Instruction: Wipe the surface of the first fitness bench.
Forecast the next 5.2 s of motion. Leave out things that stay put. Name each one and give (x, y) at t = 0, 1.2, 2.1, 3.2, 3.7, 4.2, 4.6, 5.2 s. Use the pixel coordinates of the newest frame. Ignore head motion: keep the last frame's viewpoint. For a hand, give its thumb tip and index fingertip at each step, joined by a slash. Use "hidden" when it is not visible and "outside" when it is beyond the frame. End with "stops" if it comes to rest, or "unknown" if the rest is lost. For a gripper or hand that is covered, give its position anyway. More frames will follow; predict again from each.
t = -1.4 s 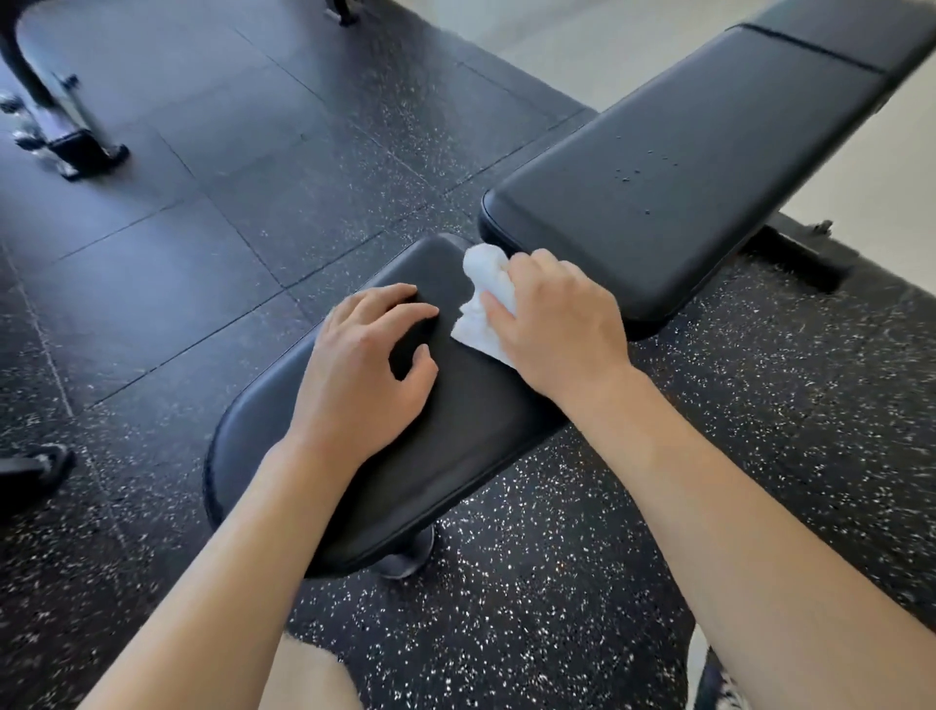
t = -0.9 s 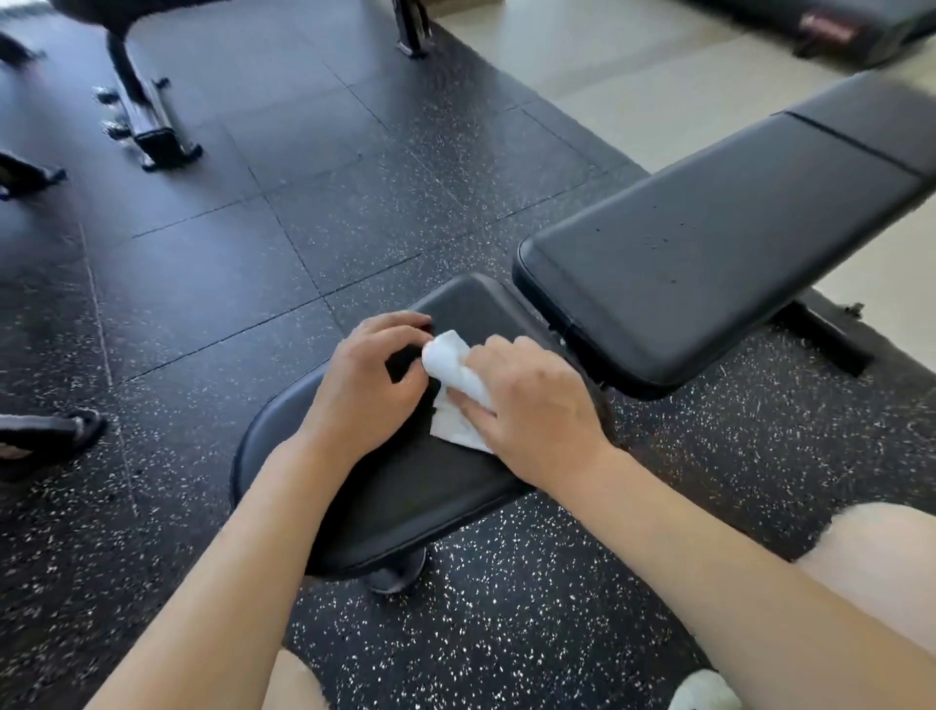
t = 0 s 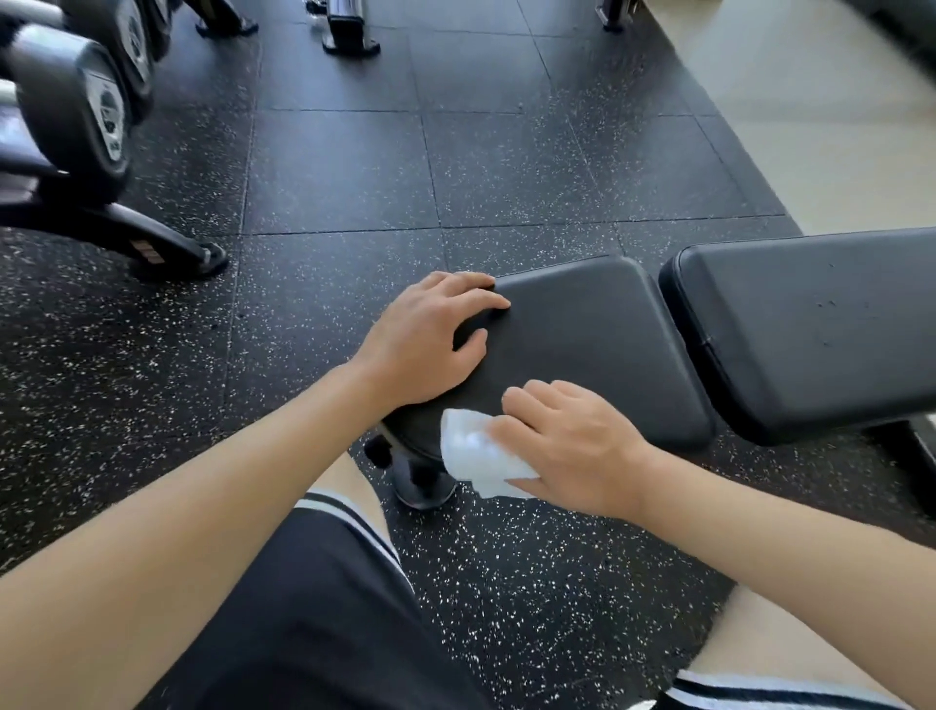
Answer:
white cleaning cloth: (480, 452) (592, 295) (478, 338) (615, 283) (769, 364) (707, 254) (740, 376) (684, 249)
left hand: (478, 332)/(500, 306) (462, 321)/(486, 308) (418, 305)/(441, 291) (521, 326)/(536, 296) (659, 291)/(645, 267) (659, 291)/(645, 267) (663, 288)/(644, 270) (654, 293)/(647, 273)
right hand: (503, 468)/(510, 425) (592, 284)/(618, 299) (483, 339)/(501, 322) (615, 283)/(629, 286) (779, 350)/(786, 351) (715, 252)/(726, 256) (743, 370)/(751, 360) (692, 241)/(699, 243)

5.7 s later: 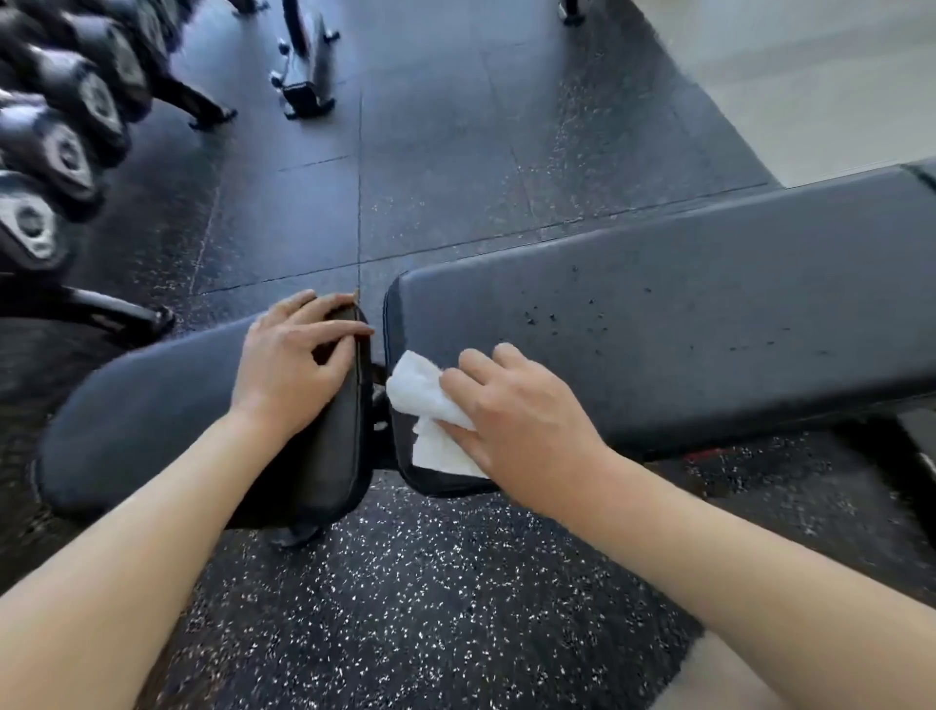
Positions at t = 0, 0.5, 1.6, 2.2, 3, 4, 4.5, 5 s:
white cleaning cloth: (431, 411) (447, 405) (528, 397) (463, 397) (470, 328) (442, 268) (571, 283) (564, 380)
left hand: (349, 339)/(370, 333) (352, 342)/(367, 334) (438, 401)/(444, 358) (425, 405)/(443, 364) (443, 381)/(443, 336) (411, 326)/(415, 308) (434, 329)/(437, 314) (455, 342)/(462, 321)
right hand: (446, 414)/(463, 400) (457, 398)/(481, 400) (542, 392)/(565, 404) (461, 397)/(490, 406) (468, 329)/(496, 331) (447, 266)/(466, 275) (565, 279)/(575, 275) (571, 374)/(570, 365)

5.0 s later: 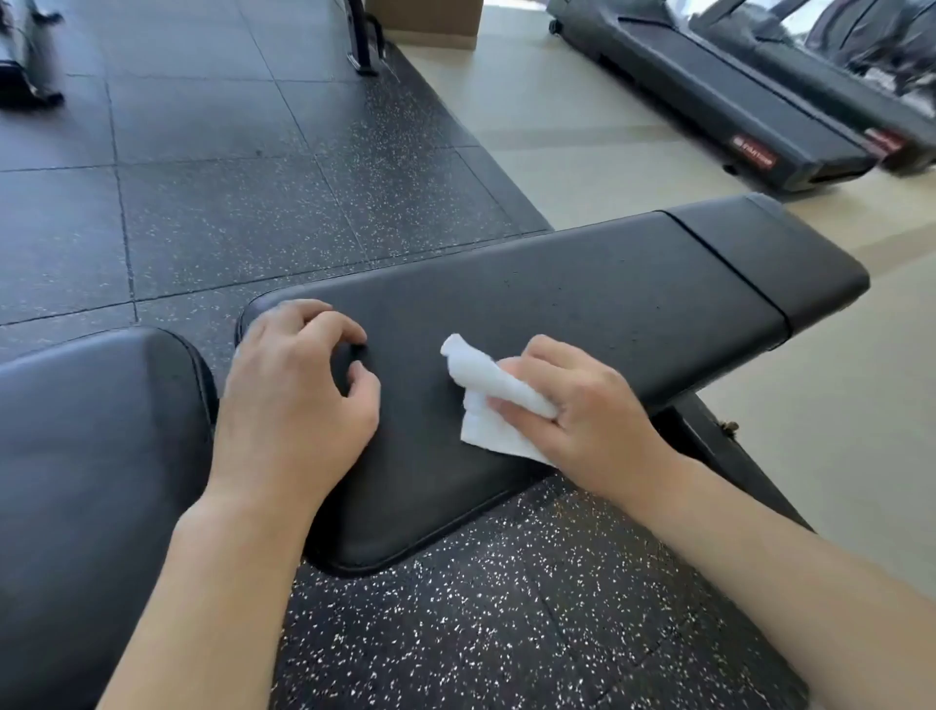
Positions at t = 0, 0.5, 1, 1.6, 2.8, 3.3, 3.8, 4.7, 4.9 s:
white cleaning cloth: (493, 398) (562, 359) (590, 328) (621, 344) (511, 307) (600, 377) (513, 317) (688, 310) (642, 370)
left hand: (357, 373)/(361, 348) (484, 380)/(468, 336) (469, 385)/(466, 338) (528, 370)/(493, 335) (507, 374)/(497, 346) (509, 374)/(510, 367) (505, 378)/(511, 372) (556, 377)/(527, 344) (564, 376)/(536, 343)
right hand: (502, 390)/(495, 382) (576, 354)/(594, 360) (605, 331)/(620, 335) (635, 338)/(650, 354) (520, 302)/(523, 299) (608, 377)/(597, 372) (521, 312)/(536, 313) (704, 306)/(714, 323) (651, 368)/(662, 369)

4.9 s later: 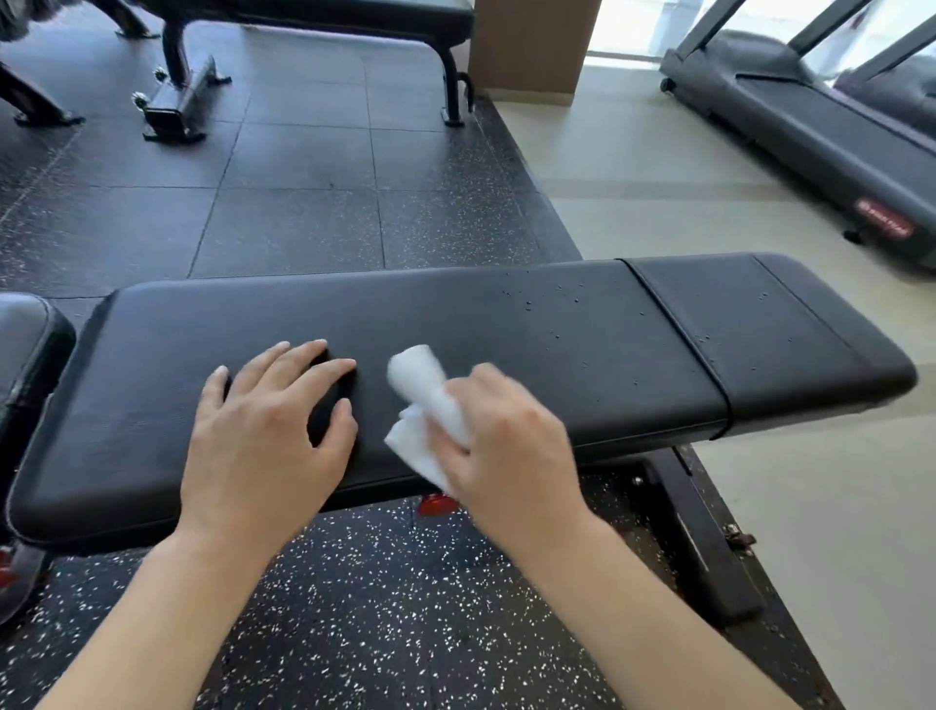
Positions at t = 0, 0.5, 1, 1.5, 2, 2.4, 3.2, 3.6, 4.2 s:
white cleaning cloth: (423, 413) (455, 412) (517, 401) (490, 382) (496, 397) (627, 354) (609, 351) (525, 371) (658, 332)
left hand: (342, 403)/(349, 366) (405, 412)/(409, 378) (473, 397)/(494, 383) (453, 391)/(474, 373) (450, 395)/(463, 375) (448, 394)/(463, 376) (458, 386)/(468, 356) (462, 387)/(467, 357) (455, 389)/(466, 357)
right hand: (434, 414)/(451, 418) (469, 410)/(481, 424) (518, 398)/(539, 424) (485, 384)/(505, 401) (499, 394)/(523, 413) (634, 351)/(646, 369) (618, 343)/(628, 365) (543, 358)/(561, 385) (655, 326)/(669, 325)

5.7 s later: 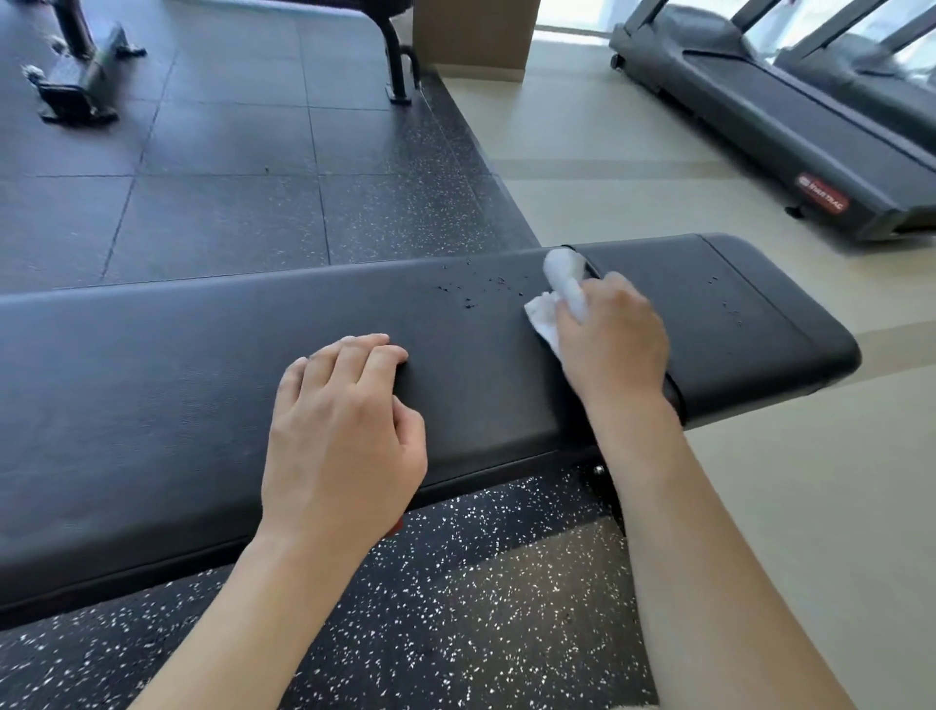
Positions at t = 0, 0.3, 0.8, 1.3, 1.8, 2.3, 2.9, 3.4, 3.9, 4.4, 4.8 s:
white cleaning cloth: (559, 299) (556, 292) (573, 285) (580, 288) (436, 328) (525, 334) (538, 252) (503, 242) (393, 217) (554, 262) (494, 237)
left hand: (386, 412)/(392, 367) (385, 410)/(395, 365) (384, 409)/(392, 365) (384, 410)/(392, 365) (385, 402)/(391, 357) (374, 359)/(381, 316) (363, 298)/(337, 263) (359, 304)/(333, 267) stops
right hand: (560, 289)/(574, 294) (544, 292)/(562, 278) (575, 273)/(589, 294) (569, 279)/(590, 287) (441, 325)/(453, 335) (536, 325)/(534, 315) (549, 256)/(547, 253) (521, 249)/(523, 245) (407, 227)/(422, 238) (577, 270)/(576, 266) (515, 244)/(516, 251)

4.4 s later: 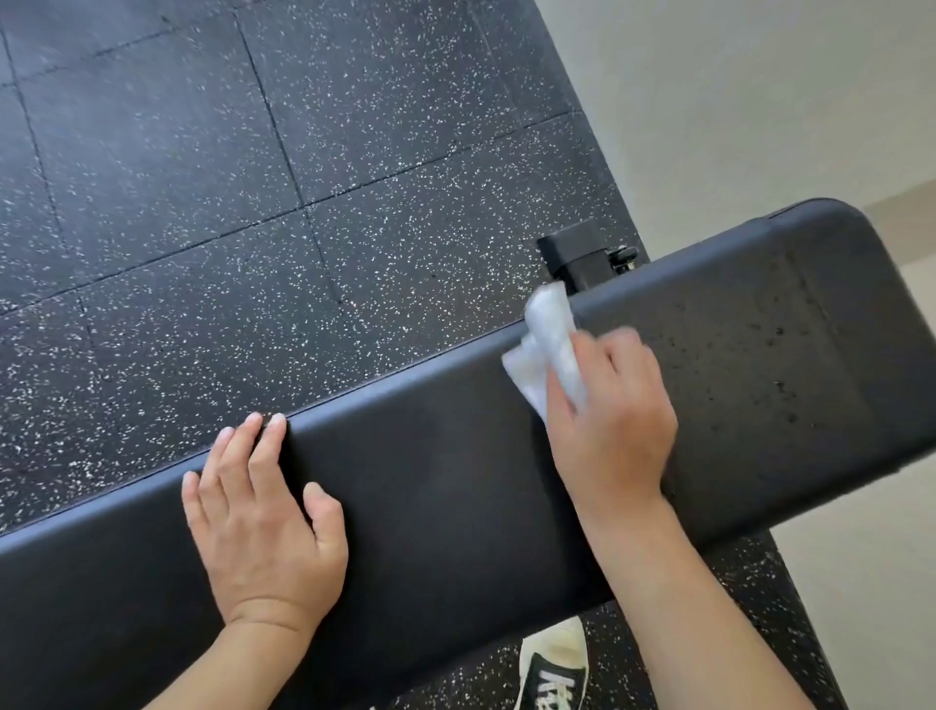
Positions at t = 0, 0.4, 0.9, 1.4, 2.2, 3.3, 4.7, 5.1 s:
white cleaning cloth: (546, 350) (458, 345) (520, 375) (367, 414) (285, 403) (412, 344) (366, 360) (168, 449)
left hand: (310, 489)/(268, 425) (308, 486)/(266, 425) (314, 485)/(276, 424) (281, 495)/(277, 428) (151, 487)/(155, 469) (159, 488)/(162, 468) (165, 486)/(165, 468) (96, 546)/(90, 493)
right hand: (576, 367)/(575, 355) (486, 360)/(490, 354) (548, 390)/(540, 366) (374, 398)/(373, 406) (275, 370)/(322, 378) (411, 330)/(438, 350) (354, 359)/(381, 351) (159, 432)/(200, 437)

